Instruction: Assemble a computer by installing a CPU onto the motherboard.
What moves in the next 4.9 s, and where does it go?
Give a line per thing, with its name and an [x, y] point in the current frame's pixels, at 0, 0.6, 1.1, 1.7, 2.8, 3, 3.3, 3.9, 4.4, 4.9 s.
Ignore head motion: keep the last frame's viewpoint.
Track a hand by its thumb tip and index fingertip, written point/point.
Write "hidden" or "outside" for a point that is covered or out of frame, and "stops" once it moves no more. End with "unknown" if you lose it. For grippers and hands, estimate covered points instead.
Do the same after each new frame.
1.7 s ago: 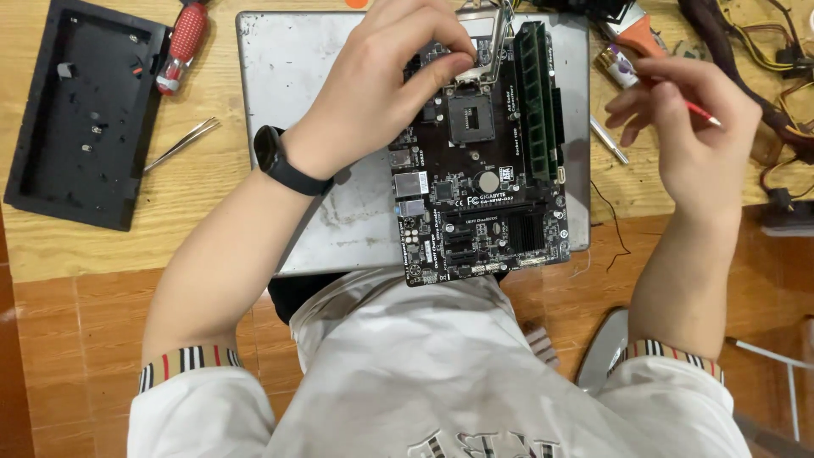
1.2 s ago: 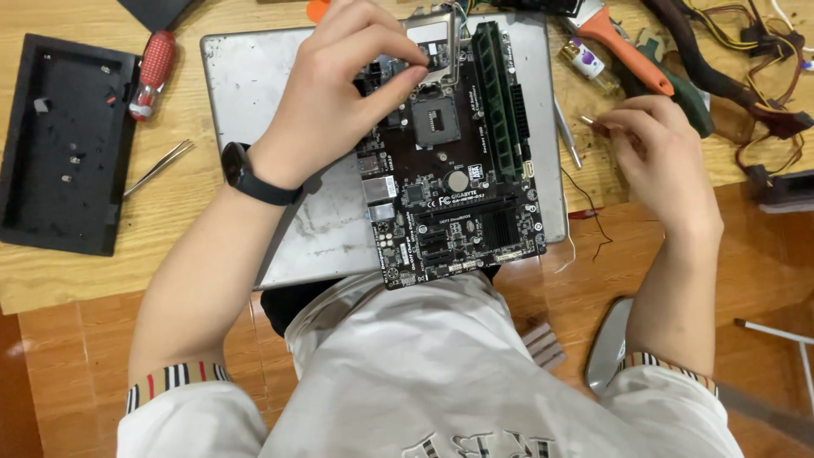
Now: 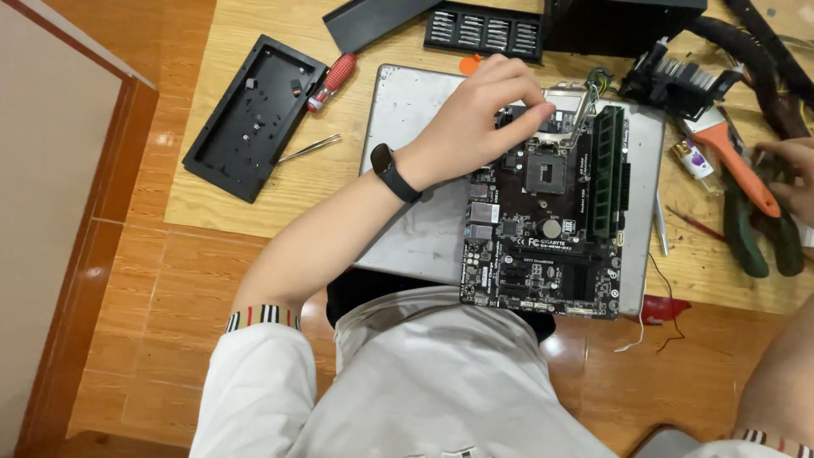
square silver CPU chip: hidden [724, 203] [592, 227] [587, 231] [689, 206] [682, 203] [697, 196] [541, 158] [541, 165] [539, 165]
left hand: [548, 119]/[535, 115] [554, 255]/[576, 218] [557, 261]/[573, 183] [553, 251]/[570, 202] [536, 158]/[555, 111] [536, 137]/[557, 66] [532, 114]/[537, 74] [518, 103]/[524, 83] [515, 106]/[521, 94] [515, 108]/[520, 100]
right hand: [765, 179]/[764, 148] [711, 218]/[751, 182] [573, 254]/[612, 208] [568, 256]/[596, 197] [678, 219]/[702, 191] [673, 217]/[696, 193] [682, 214]/[707, 189] [545, 185]/[549, 151] [542, 192]/[547, 160] [539, 190]/[546, 161]

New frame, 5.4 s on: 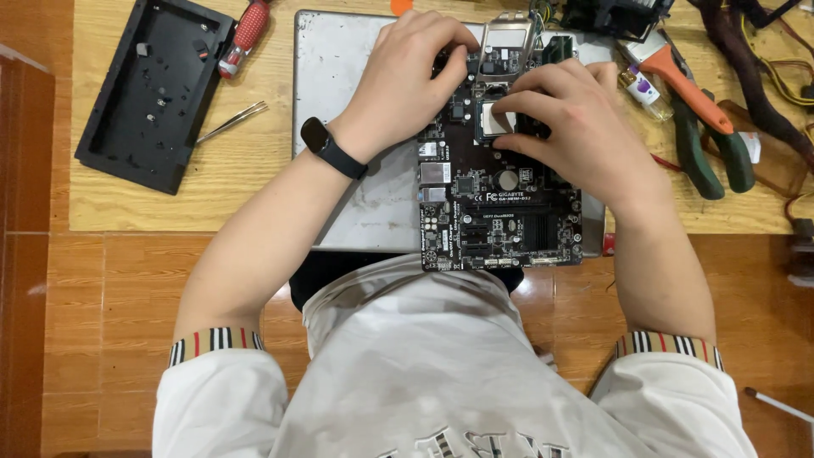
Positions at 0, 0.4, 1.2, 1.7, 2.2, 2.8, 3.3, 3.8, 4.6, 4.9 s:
metal CPU socket load plate: [505, 47] [505, 47] [502, 56] [496, 113] [499, 127] stops
thin metal CPU socket lever: [530, 43] [530, 43] [529, 49] [522, 108] [522, 124] [524, 123] [524, 106] [529, 73] [547, 91] [547, 91]
left hand: [461, 52]/[464, 48] [459, 53]/[463, 51] [466, 68]/[470, 47] [476, 65]/[466, 62] [485, 120]/[484, 116] [487, 154]/[488, 139] [488, 156]/[493, 136] [487, 154]/[492, 138] [484, 149]/[495, 129] [488, 150]/[500, 131]
right hand: [499, 148]/[500, 115] [500, 137]/[498, 115] [541, 75]/[548, 16] [533, 135]/[539, 121] [525, 167]/[526, 149] [533, 174]/[529, 146] [538, 129]/[543, 119] [551, 56]/[562, 33] [625, 125]/[596, 106] [666, 93]/[645, 83]

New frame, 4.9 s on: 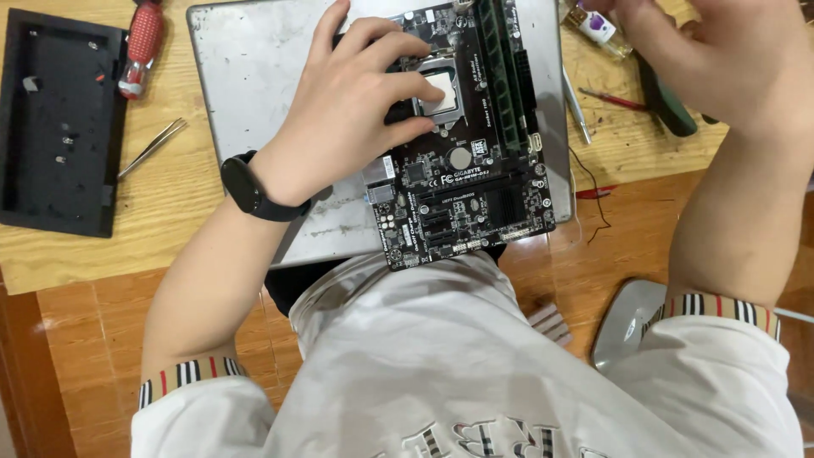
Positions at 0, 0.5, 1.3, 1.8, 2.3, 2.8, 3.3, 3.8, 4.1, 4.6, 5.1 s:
thin metal CPU socket lever: [459, 53] [459, 53] [461, 45] [461, 61] [448, 87] [450, 90] [461, 89] [456, 88] [455, 80] [448, 86] [448, 86]
left hand: [425, 126]/[432, 103] [426, 123]/[430, 101] [421, 129]/[427, 103] [424, 131]/[430, 104] [417, 129]/[418, 101] [418, 128]/[418, 99] [424, 125]/[420, 97] [422, 122]/[417, 95] [423, 120]/[416, 93] [426, 125]/[414, 97] [424, 126]/[414, 101]
right hand: [599, 29]/[574, 22] [604, 21]/[613, 7] [490, 81]/[476, 30] [476, 70]/[475, 50] [482, 129]/[466, 104] [483, 145]/[468, 122] [497, 145]/[481, 124] [492, 149]/[475, 121] [498, 139]/[482, 110] [522, 94]/[493, 71] [539, 102]/[481, 97]

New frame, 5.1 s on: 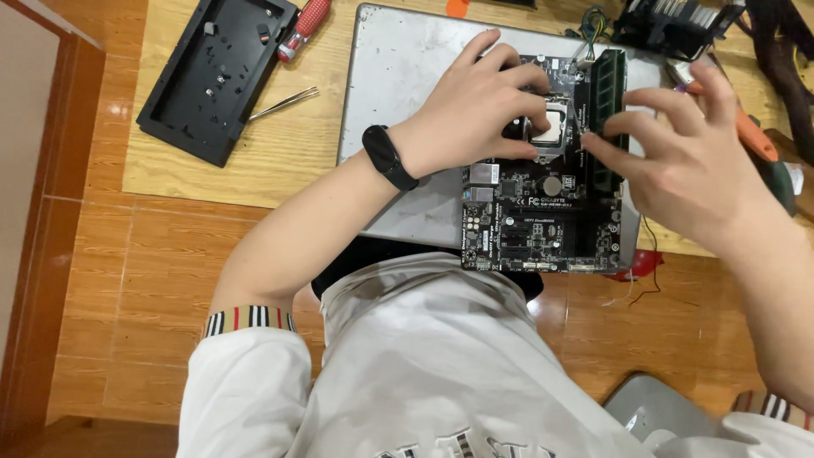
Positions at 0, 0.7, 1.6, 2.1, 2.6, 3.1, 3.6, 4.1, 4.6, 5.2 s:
CPU cooler with black fan and finned heatsink: [674, 24] [674, 24] [674, 24] [674, 24] [674, 24] [674, 24] [674, 24] [752, 5] [668, 19] [608, 47]
thin metal CPU socket lever: [570, 127] [576, 129] [576, 129] [577, 130] [583, 137] [586, 134] [581, 147] stops
left hand: [531, 154]/[531, 131] [532, 155]/[532, 135] [535, 153]/[533, 134] [537, 156]/[537, 134] [529, 164]/[543, 138] [531, 164]/[547, 138] [525, 161]/[541, 134] [529, 141]/[534, 127] [562, 120]/[580, 23] [549, 110]/[576, 18]
right hand: [640, 160]/[590, 142] [609, 176]/[584, 157] [614, 180]/[600, 162] [626, 187]/[581, 160] [630, 197]/[583, 164] [638, 187]/[586, 160] [684, 57]/[710, 3] [761, 37]/[795, 2] [715, 82]/[682, 61] [622, 90]/[597, 63]

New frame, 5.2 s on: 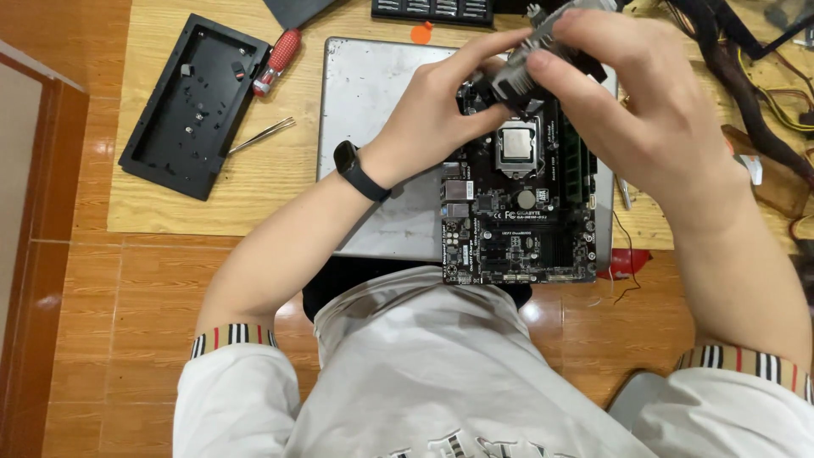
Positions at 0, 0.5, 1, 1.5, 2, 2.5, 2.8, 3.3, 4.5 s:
CPU cooler with black fan and finned heatsink: [549, 53] [533, 36] [585, 58] [556, 68] [555, 88] [542, 126] [531, 144] [598, 89] [612, 64]
left hand: [509, 115]/[521, 30] [503, 91]/[503, 11] [516, 111]/[511, 29] [534, 155]/[543, 118] [542, 174]/[556, 99] [546, 112]/[557, 61] [555, 130]/[553, 99] [515, 87]/[523, 40] [495, 147]/[555, 122]
right hand: [568, 91]/[537, 67] [509, 109]/outside [539, 128]/outside [537, 155]/outside [539, 175]/outside [537, 195]/[590, 26] [535, 205]/[576, 47] [558, 173]/outside [589, 94]/[668, 15]

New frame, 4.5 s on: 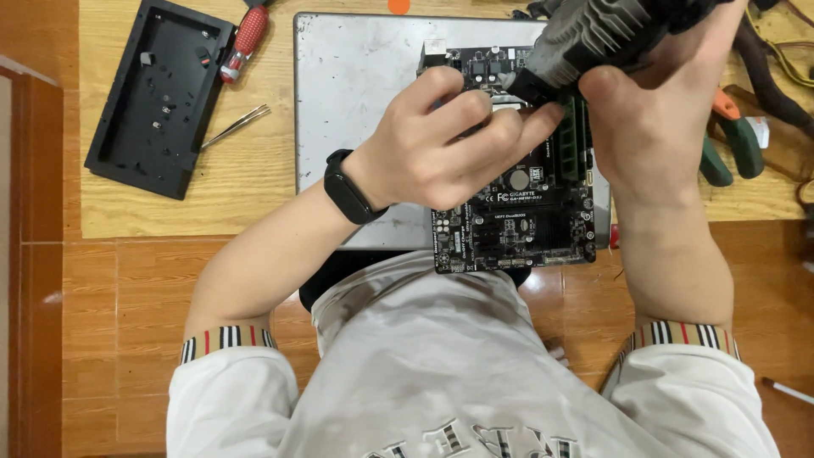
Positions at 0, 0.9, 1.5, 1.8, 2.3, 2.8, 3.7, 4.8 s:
CPU cooler with black fan and finned heatsink: [610, 34] [643, 14] [637, 25] [642, 15] [633, 30] [629, 35] [630, 21] [605, 41]
left hand: [482, 136]/[546, 108] [539, 42]/[512, 27] [543, 50]/[529, 42] [545, 56]/[534, 36] [549, 63]/[529, 55] [543, 61]/[533, 45] [535, 70]/[534, 33] [525, 61]/[523, 35]
right hand: [585, 71]/outside [720, 30]/outside [729, 57]/outside [729, 44]/[643, 10] [729, 32]/outside [730, 61]/outside [742, 33]/[624, 10] [699, 65]/[617, 12]

